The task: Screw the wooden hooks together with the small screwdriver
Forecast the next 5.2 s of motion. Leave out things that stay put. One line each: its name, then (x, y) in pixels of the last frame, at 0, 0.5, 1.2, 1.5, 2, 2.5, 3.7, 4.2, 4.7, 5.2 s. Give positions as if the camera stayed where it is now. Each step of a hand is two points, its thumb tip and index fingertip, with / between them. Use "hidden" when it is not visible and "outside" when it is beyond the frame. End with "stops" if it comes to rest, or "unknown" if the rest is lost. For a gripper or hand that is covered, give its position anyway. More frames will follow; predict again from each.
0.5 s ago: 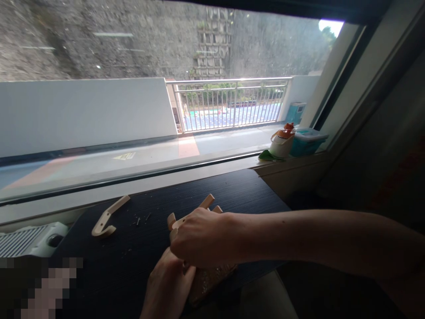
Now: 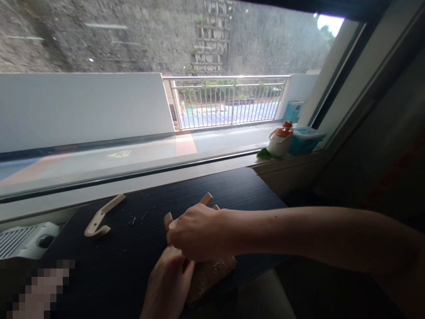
left hand: (202, 210)/(205, 220) (187, 234)/(195, 238) (185, 258)/(191, 257) (187, 256)/(194, 256) (197, 219)/(202, 226) (201, 214)/(200, 226) (199, 219)/(203, 225) (192, 256)/(195, 256) (188, 262)/(186, 266) (186, 262)/(188, 263)
right hand: (185, 246)/(185, 250) (189, 245)/(187, 252) (191, 244)/(191, 251) (192, 242)/(187, 245) (185, 249)/(187, 251) (193, 249)/(181, 259) (190, 249)/(188, 251) (189, 246)/(184, 250) (191, 254)/(187, 255) (186, 252)/(180, 250)

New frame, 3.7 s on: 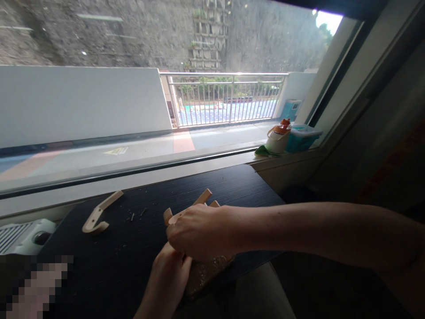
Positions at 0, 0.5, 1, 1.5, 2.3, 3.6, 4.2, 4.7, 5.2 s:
left hand: (197, 214)/(202, 221) (191, 250)/(194, 250) (187, 256)/(185, 259) (185, 256)/(187, 257) (188, 255)/(189, 246) (183, 257)/(187, 254) (184, 257)/(187, 254) (185, 255)/(187, 254) (184, 256)/(186, 257)
right hand: (189, 242)/(187, 245) (189, 240)/(184, 243) (190, 246)/(186, 248) (186, 245)/(180, 243) (187, 243)/(190, 250) (188, 240)/(186, 256) unknown

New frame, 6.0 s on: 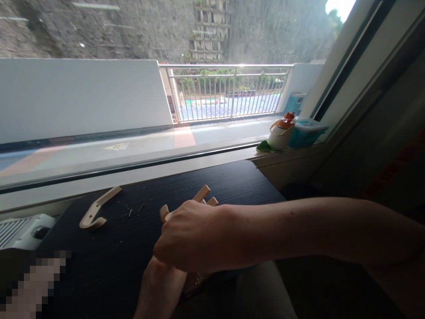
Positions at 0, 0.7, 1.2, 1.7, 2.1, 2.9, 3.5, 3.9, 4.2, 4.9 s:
small black-handled screwdriver: hidden hidden (180, 253) (180, 250) hidden hidden (230, 211) (240, 213) (251, 203) (257, 206)
left hand: (192, 211)/(194, 222) (181, 253)/(185, 252) (183, 251)/(183, 255) (185, 249)/(185, 253) (183, 252)/(184, 254) (188, 238)/(189, 238) (178, 261)/(167, 238) (183, 258)/(163, 236) (190, 235)/(174, 217) (214, 215)/(220, 219)

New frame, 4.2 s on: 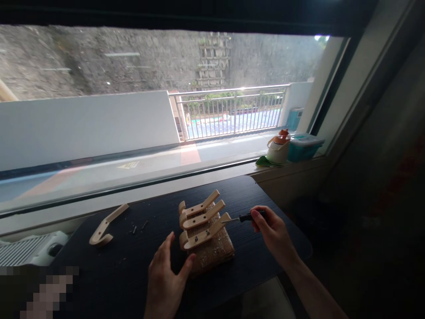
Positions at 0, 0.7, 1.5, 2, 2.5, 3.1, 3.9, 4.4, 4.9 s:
small black-handled screwdriver: (244, 218) (254, 221) (212, 211) stops
left hand: (188, 251)/(174, 232) (210, 230)/(217, 234) (208, 228)/(213, 229) (213, 223)/(213, 230) (215, 221)/(214, 230) (211, 223)/(213, 230) unknown
right hand: (252, 211)/(250, 212) (261, 214)/(259, 216) (215, 215)/(207, 213) (212, 217)/(208, 216) (211, 216)/(205, 214) (211, 216)/(206, 214) (212, 213)/(209, 212) (212, 215)/(208, 216) (209, 214)/(206, 214)

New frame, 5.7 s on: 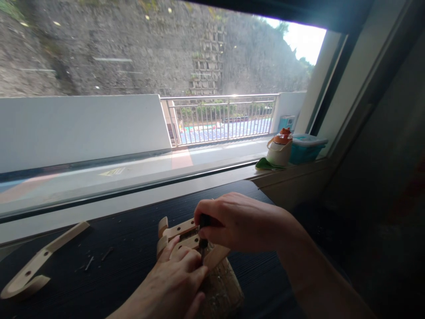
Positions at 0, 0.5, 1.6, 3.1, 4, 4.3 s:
small black-handled screwdriver: (203, 235) (195, 235) (197, 248) hidden (195, 257) (196, 254)
right hand: (203, 233)/(200, 230) (193, 240)/(188, 239) (203, 249)/(197, 251) (195, 249)/(198, 246) (193, 248)/(202, 247) (207, 245)/(205, 249)

